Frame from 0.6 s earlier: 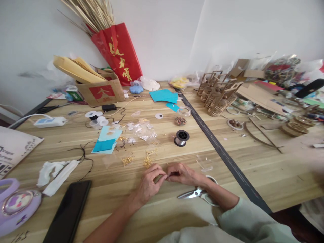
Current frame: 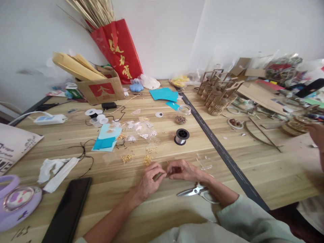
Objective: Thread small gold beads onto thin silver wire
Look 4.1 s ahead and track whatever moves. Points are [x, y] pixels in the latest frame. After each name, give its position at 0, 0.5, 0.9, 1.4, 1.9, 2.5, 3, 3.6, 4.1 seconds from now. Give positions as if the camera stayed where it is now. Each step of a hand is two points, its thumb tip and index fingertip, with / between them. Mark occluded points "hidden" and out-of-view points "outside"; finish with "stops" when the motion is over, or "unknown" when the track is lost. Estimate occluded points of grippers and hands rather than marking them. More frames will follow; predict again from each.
thin silver wire with gold beads: [167, 173] [168, 167] [168, 166] [167, 166] [167, 165] [167, 165] [165, 165] [163, 163] [165, 168]
left hand: [165, 174]/[166, 176] [165, 175]/[166, 177] [165, 175]/[166, 177] [164, 174]/[165, 176] [164, 174]/[165, 175] [164, 174]/[165, 175] [163, 173]/[164, 175] [160, 168]/[161, 171] [162, 171]/[165, 171]
right hand: [170, 179]/[168, 175] [175, 169]/[174, 169] [172, 168]/[172, 171] [174, 168]/[173, 170] [176, 168]/[173, 169] [173, 170]/[173, 172] [173, 168]/[166, 166] [171, 168]/[164, 166] [165, 172]/[161, 164]

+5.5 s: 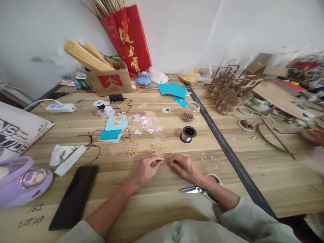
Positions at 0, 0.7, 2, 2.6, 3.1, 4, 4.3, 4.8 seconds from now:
left hand: [163, 161]/[166, 162] [164, 171]/[170, 167] [162, 159]/[165, 155] [168, 162]/[168, 154] [168, 163]/[167, 148] [168, 167]/[171, 152] [169, 166]/[170, 156] [167, 166]/[168, 168]

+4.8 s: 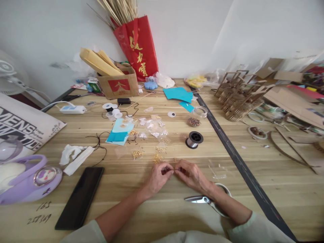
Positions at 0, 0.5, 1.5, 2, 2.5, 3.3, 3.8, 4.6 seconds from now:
thin silver wire with gold beads: [174, 168] [174, 168] [175, 170] [174, 170] [174, 170] [174, 169] [175, 168] [176, 161]
right hand: [176, 171]/[175, 174] [177, 171]/[176, 174] [176, 172]/[177, 175] [176, 171]/[176, 175] [176, 171]/[176, 175] [177, 171]/[177, 174] [178, 169]/[175, 172] [184, 162]/[182, 163]

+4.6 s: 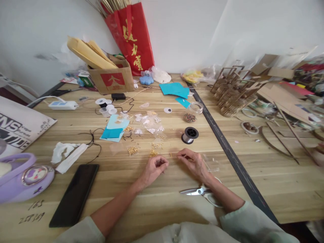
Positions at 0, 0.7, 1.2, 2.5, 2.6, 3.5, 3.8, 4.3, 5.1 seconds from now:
thin silver wire with gold beads: [172, 157] [174, 153] [177, 153] [172, 153] [171, 152] [169, 153] [169, 153] [173, 155] [172, 154]
left hand: [170, 164]/[167, 166] [166, 156]/[163, 158] [171, 162]/[173, 164] [164, 166]/[167, 166] [164, 166]/[166, 166] [160, 157]/[162, 158] [161, 156]/[162, 158] [167, 169]/[169, 168] [165, 167]/[168, 165]
right hand: [179, 157]/[178, 158] [187, 149]/[186, 150] [183, 153]/[183, 156] [179, 159]/[179, 162] stops

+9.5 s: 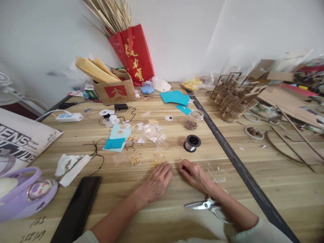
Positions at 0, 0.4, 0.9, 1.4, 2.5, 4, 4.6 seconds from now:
thin silver wire with gold beads: [175, 163] [175, 164] [174, 164] [174, 164] [174, 164] [170, 165] [166, 163]
left hand: [167, 177]/[171, 177] [167, 178]/[170, 177] [167, 178]/[170, 177] [166, 177]/[170, 177] [167, 177]/[170, 175] [163, 165]/[163, 168] [155, 157]/[153, 160]

